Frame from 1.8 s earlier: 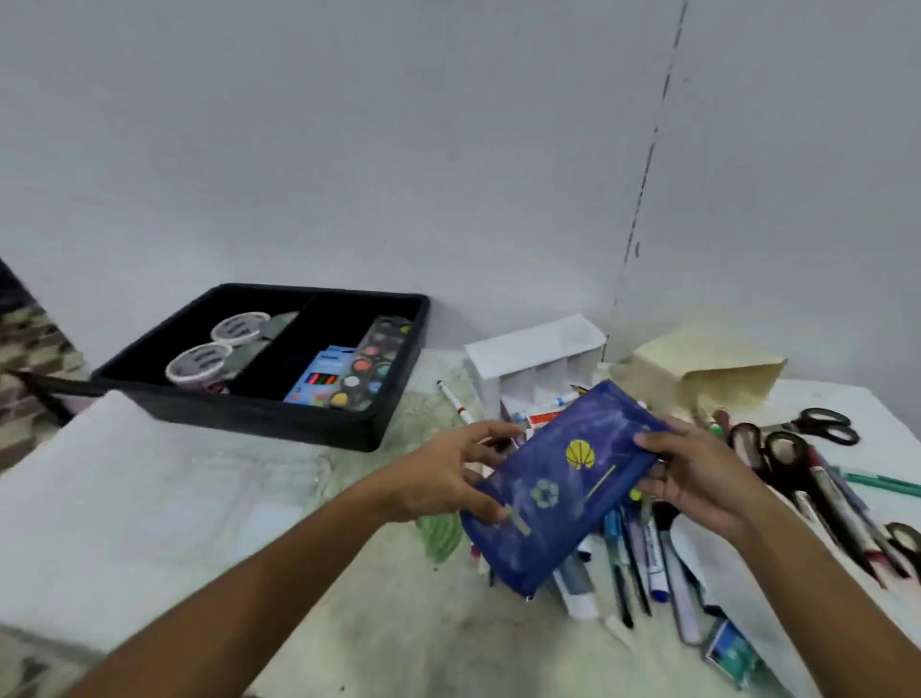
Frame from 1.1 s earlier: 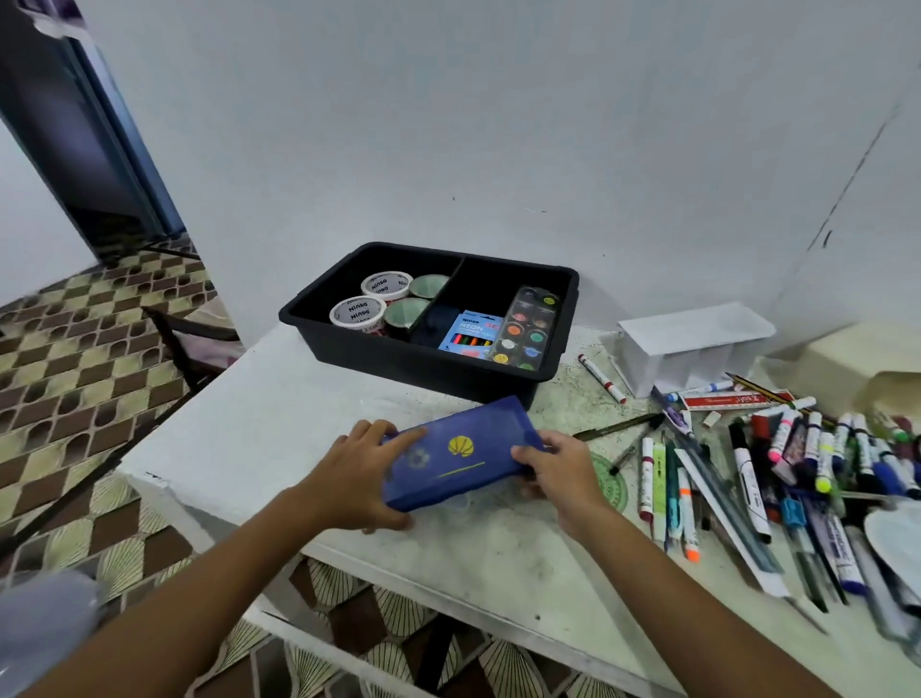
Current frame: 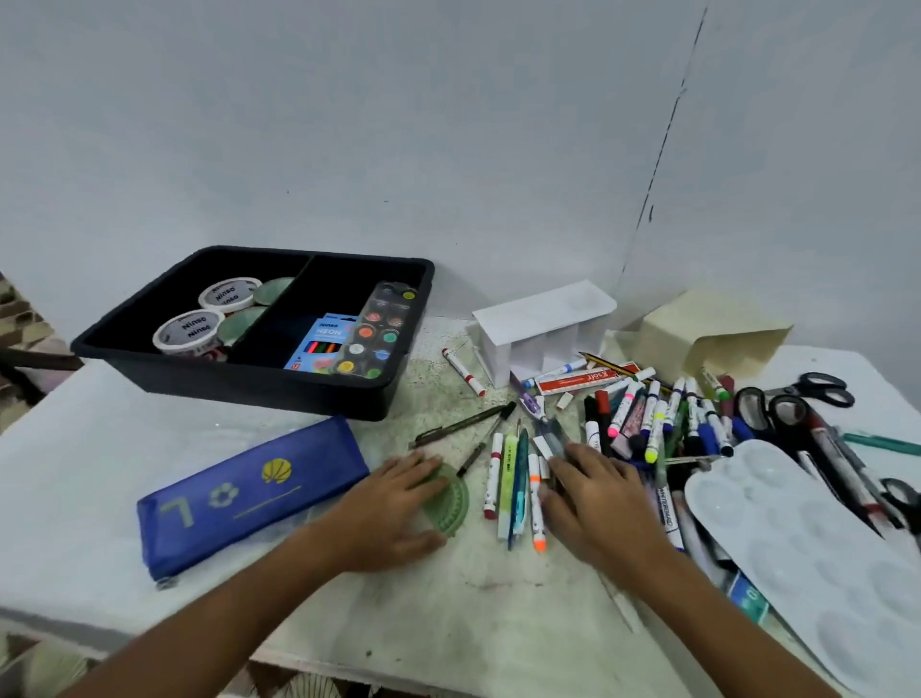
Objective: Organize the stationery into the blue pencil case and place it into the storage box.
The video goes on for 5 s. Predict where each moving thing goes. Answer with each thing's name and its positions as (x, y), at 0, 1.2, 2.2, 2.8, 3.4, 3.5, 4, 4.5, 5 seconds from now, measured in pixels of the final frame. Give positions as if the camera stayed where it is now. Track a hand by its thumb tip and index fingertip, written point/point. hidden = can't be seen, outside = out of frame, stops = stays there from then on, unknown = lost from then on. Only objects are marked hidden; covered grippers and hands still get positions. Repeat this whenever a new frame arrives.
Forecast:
purple pen: (535, 412) (535, 412) (513, 378) (488, 402) (513, 396) (499, 397) (484, 395) (486, 403) (467, 433)
yellow and black pencil: (612, 367) (612, 367) (612, 367) (594, 362) (527, 350) (512, 359) (493, 373) (498, 382) (477, 425)
red and white ruler: (580, 380) (580, 380) (580, 380) (580, 380) (580, 380) (580, 380) (574, 321) (514, 381) (492, 420)
left hand: (452, 530)/(447, 471) (508, 395)/(511, 329) (505, 365)/(503, 380) (489, 371)/(504, 368) (516, 356)/(529, 362) (506, 357)/(518, 367) (502, 371)/(514, 367) (524, 395)/(522, 379) (493, 419)/(500, 408)
right hand: (549, 490)/(555, 482) (542, 402)/(539, 395) (535, 401)/(538, 422) (602, 360)/(602, 360) (556, 329)/(552, 326) (574, 355)/(567, 342) (573, 320)/(575, 319) (558, 381)/(555, 387) (560, 466)/(566, 467)

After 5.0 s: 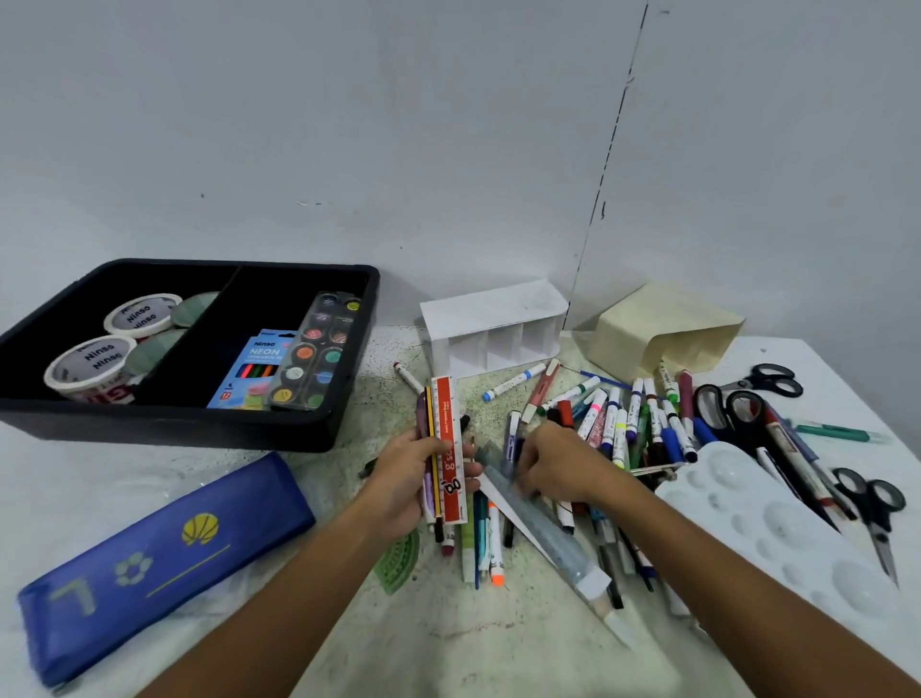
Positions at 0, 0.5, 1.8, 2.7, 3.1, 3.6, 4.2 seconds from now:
blue pencil case: (168, 561) (168, 561) (168, 561) (181, 534) (183, 518) (132, 557) (179, 549)
purple pen: (424, 458) (440, 469) (421, 445) (225, 594) (112, 654) (67, 682) hidden
yellow and black pencil: (433, 453) (450, 454) (443, 417) (200, 569) (80, 647) (25, 601) hidden
red and white ruler: (449, 449) (462, 456) (446, 452) (183, 588) (64, 664) outside (78, 597)
clear gray ruler: (535, 518) (485, 453) (455, 453) (227, 586) (120, 650) (41, 637) hidden
left hand: (451, 444)/(458, 432) (483, 467)/(478, 440) (337, 446)/(390, 440) (73, 606)/(109, 571) (88, 599)/(110, 532) (87, 630)/(109, 532) (74, 639)/(124, 519)
right hand: (525, 488)/(531, 489) (482, 417)/(486, 424) (422, 405)/(420, 387) (190, 518)/(191, 515) (105, 565)/(92, 572) (34, 583)/outside (148, 579)/(112, 558)

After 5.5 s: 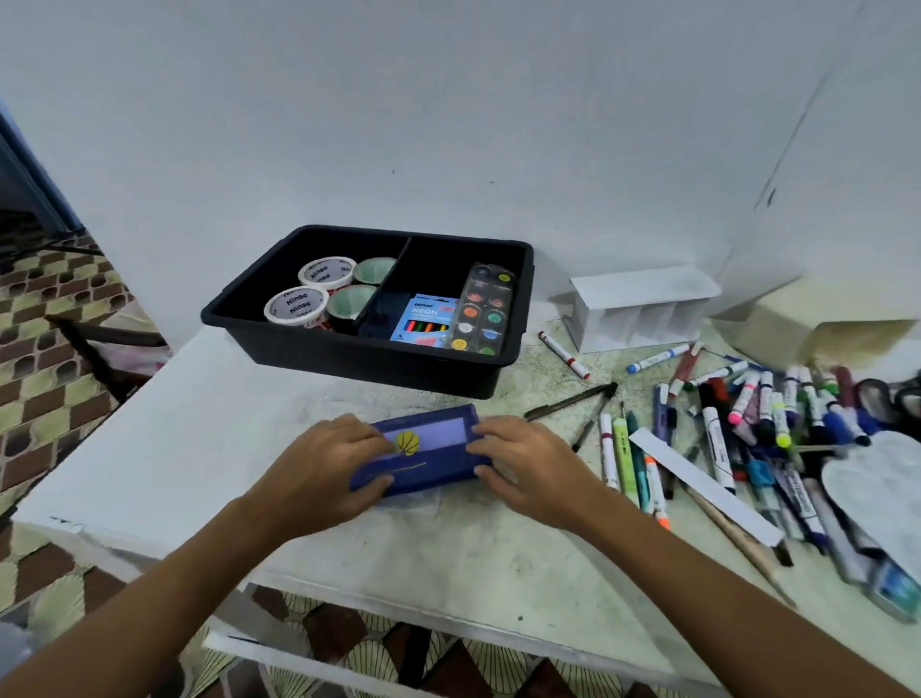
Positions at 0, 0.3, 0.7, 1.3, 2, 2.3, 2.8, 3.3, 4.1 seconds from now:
blue pencil case: (410, 453) (378, 461) stops
red and white ruler: (705, 486) (663, 449) (716, 434) (533, 434) (505, 460) (514, 460) (582, 450) (566, 467) (644, 458)
green protractor: (552, 477) (552, 477) (552, 477) (552, 477) (538, 463) (545, 437) (569, 468) (552, 480) (610, 466)
left hand: (393, 483)/(395, 455) (561, 476)/(560, 456) (641, 437)/(644, 426) (525, 393)/(541, 405) (500, 417)/(517, 426) (505, 418)/(524, 426) (586, 409)/(599, 419) (564, 440)/(575, 430) (661, 448)/(655, 424)
right hand: (482, 470)/(473, 455) (660, 477)/(656, 462) (731, 462)/(723, 472) (637, 448)/(625, 439) (537, 476)/(568, 473) (563, 434)/(569, 452) (603, 411)/(588, 405) (613, 427)/(628, 426) (666, 379)/(659, 386)

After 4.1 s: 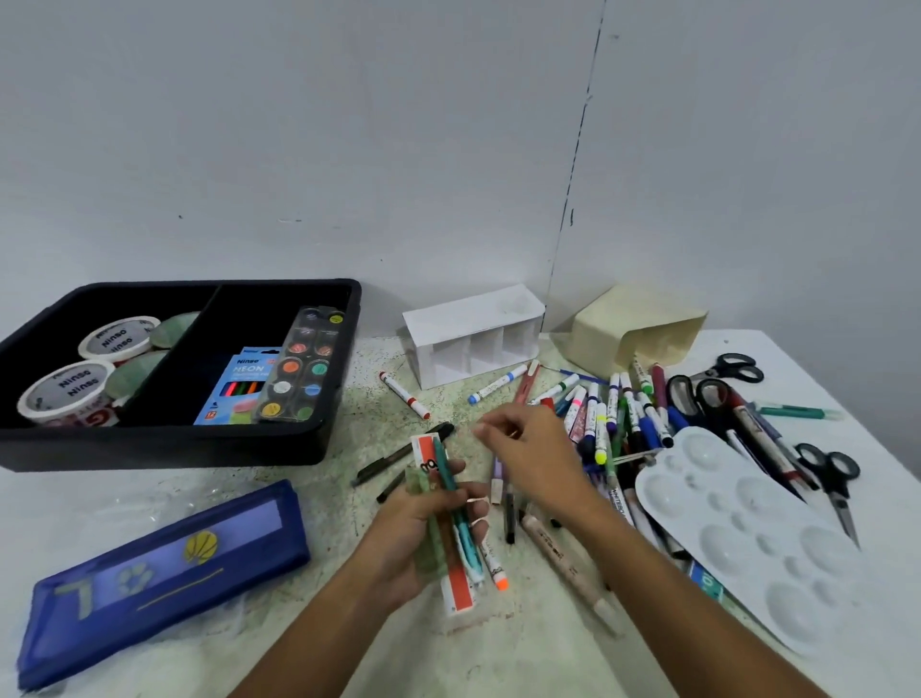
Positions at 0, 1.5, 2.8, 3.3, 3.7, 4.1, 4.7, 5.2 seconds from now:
blue pencil case: (166, 579) (166, 579) (166, 579) (166, 579) (183, 569) (183, 553) (175, 547) (179, 543)
red and white ruler: (443, 524) (465, 499) (370, 473) (340, 441) (254, 543) (166, 584) (91, 570) hidden
green protractor: (427, 530) (470, 503) (329, 508) (259, 479) (162, 616) outside hidden hidden
teal pen: (456, 507) (489, 478) hidden hidden hidden hidden (75, 582) (98, 610)
pink pencil lead case: hidden (512, 394) (386, 493) (344, 471) (271, 555) (193, 619) hidden hidden
left hand: (473, 501)/(475, 469) (479, 466)/(486, 450) (404, 512)/(349, 422) (234, 472)/(278, 454) (89, 678)/(94, 602) (57, 622)/(93, 587) (76, 618)/(112, 534) (96, 618)/(110, 532)
right hand: (476, 422)/(472, 429) (503, 416)/(503, 390) (356, 470)/(342, 476) (334, 430)/(325, 426) (244, 525)/(234, 531) (151, 592)/(141, 591) (134, 563)/(123, 541) (162, 557)/(155, 516)

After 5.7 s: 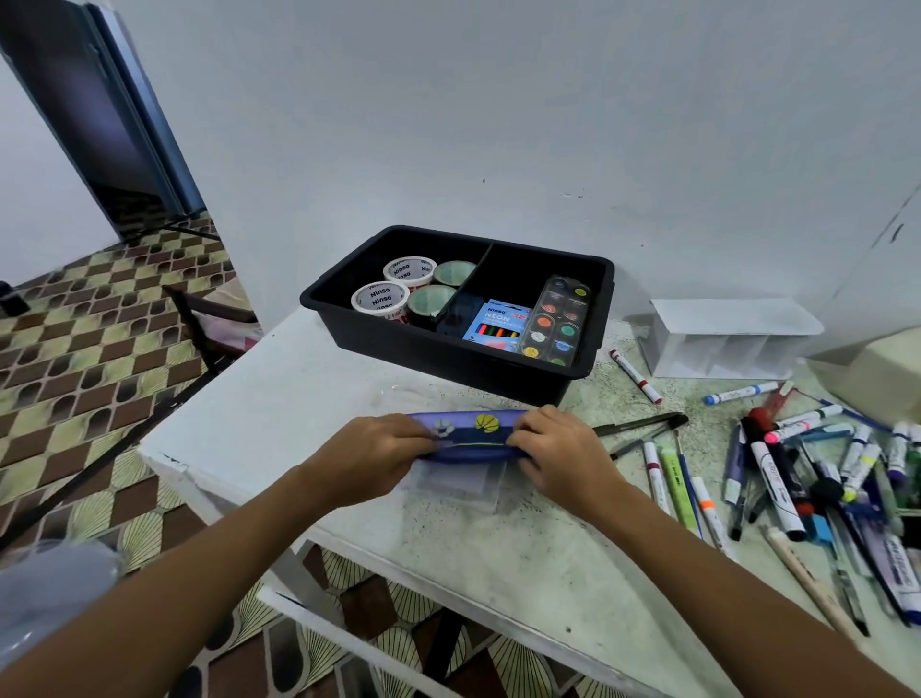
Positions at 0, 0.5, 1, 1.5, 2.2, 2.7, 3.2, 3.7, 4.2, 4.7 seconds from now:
blue pencil case: (468, 435) (451, 448) (415, 454) stops
small blue sharpener: (822, 530) (822, 530) (822, 530) (822, 517) outside outside hidden hidden hidden hidden
green pen: hidden hidden hidden hidden hidden hidden (909, 476) (888, 482) outside outside
white marker with pink cap: (796, 427) (796, 427) (796, 427) (796, 427) (796, 427) (796, 427) (760, 410) (743, 403) stops
left hand: (424, 458)/(434, 449) (545, 480)/(539, 464) (799, 534)/(799, 474) (781, 510)/(766, 477) (833, 484)/(832, 463) (842, 423)/(828, 412) (786, 483)/(751, 457) (909, 514)/(868, 481) (859, 411)/(847, 389) (901, 425)/(884, 418)
right hand: (525, 469)/(516, 452) (608, 464)/(596, 463) (851, 538)/(832, 509) (807, 520)/(800, 499) (916, 483)/(902, 462) (881, 440)/(884, 463) outside (910, 480)/(877, 450) outside outside/(887, 465)

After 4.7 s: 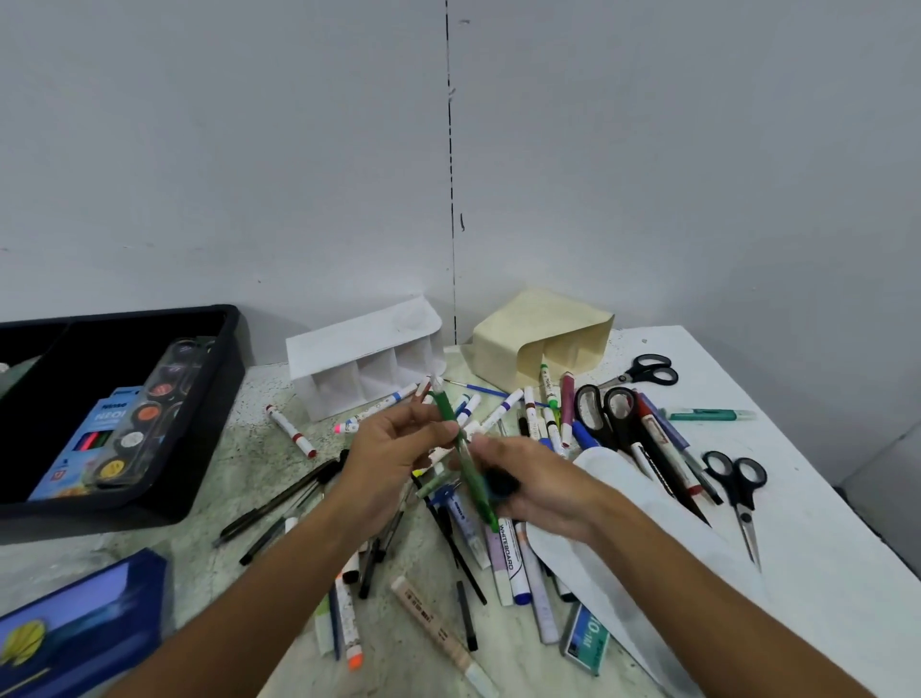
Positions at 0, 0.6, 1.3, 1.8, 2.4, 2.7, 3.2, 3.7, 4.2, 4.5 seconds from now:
blue pencil case: (62, 630) (62, 630) (62, 630) (62, 630) (62, 630) (76, 625) (121, 594) (116, 578) (100, 561) (110, 560)
green pen: (466, 458) (463, 503) (451, 446) (444, 445) (370, 500) (249, 566) outside outside outside outside
left hand: (455, 428)/(450, 421) (459, 457)/(455, 444) (365, 569)/(367, 487) (360, 578)/(348, 501) (250, 618)/(260, 558) outside outside outside outside outside
right hand: (461, 444)/(453, 474) (424, 523)/(432, 514) (442, 472)/(442, 455) (442, 474)/(440, 470) (355, 508)/(344, 504) (235, 577)/(222, 574) (24, 687)/(6, 690) (37, 627)/(17, 605) (16, 618)/(10, 615) (89, 624)/(56, 593)

